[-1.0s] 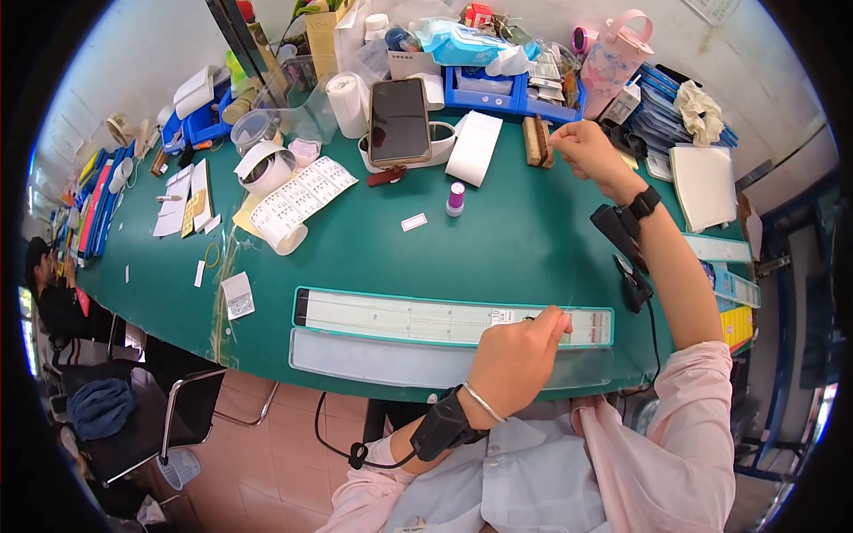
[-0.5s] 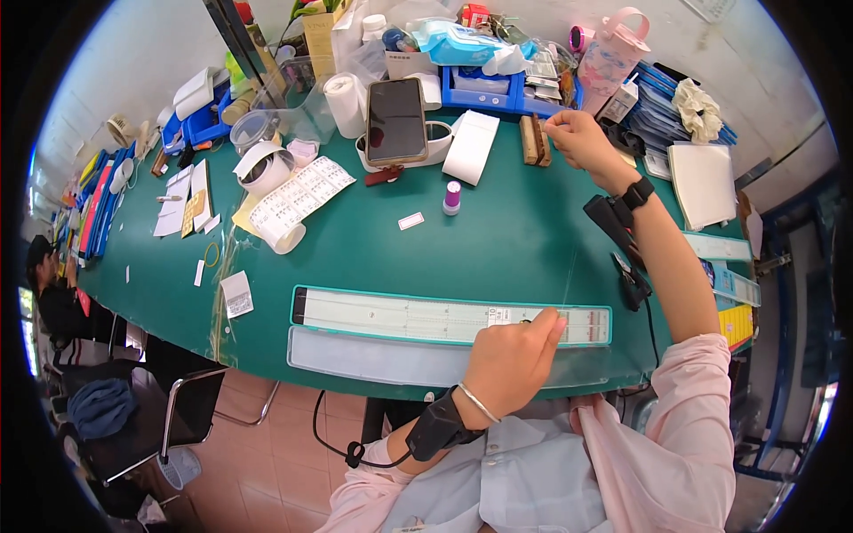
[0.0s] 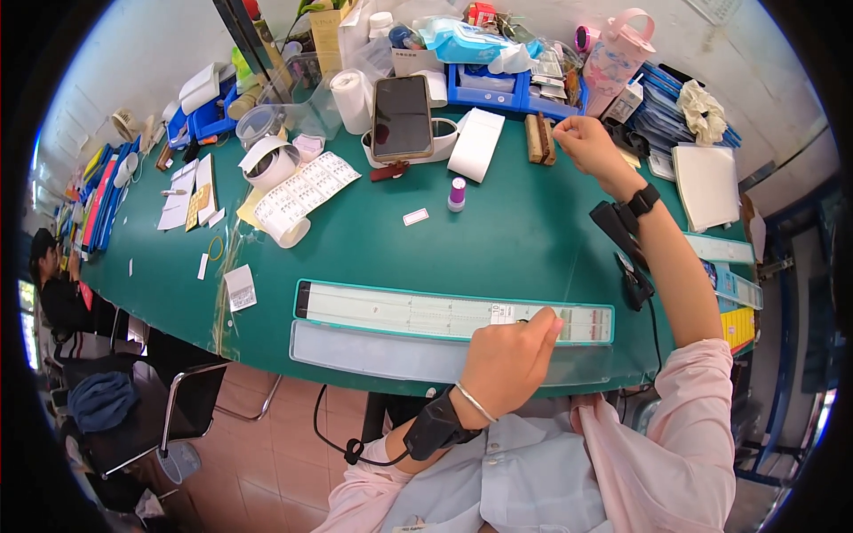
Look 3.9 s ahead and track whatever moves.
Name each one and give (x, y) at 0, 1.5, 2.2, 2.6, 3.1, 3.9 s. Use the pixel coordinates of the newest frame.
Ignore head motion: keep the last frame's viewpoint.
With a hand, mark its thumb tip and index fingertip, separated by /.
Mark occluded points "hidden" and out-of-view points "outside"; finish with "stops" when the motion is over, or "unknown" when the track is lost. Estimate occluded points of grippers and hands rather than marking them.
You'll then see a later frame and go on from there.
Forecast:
thin clear fishing line: (557, 224) (553, 234) (552, 227) (551, 240) (551, 258) (551, 222)
left hand: (558, 323)/(544, 336) (551, 324)/(536, 343) (555, 327)/(542, 336) (554, 330)/(540, 338) (543, 325)/(531, 336) (540, 307)/(541, 314)
right hand: (552, 133)/(555, 140) (552, 147)/(553, 154) (548, 141)/(550, 147) (556, 168)/(559, 170) (559, 195)/(564, 198) (558, 139)/(560, 145)

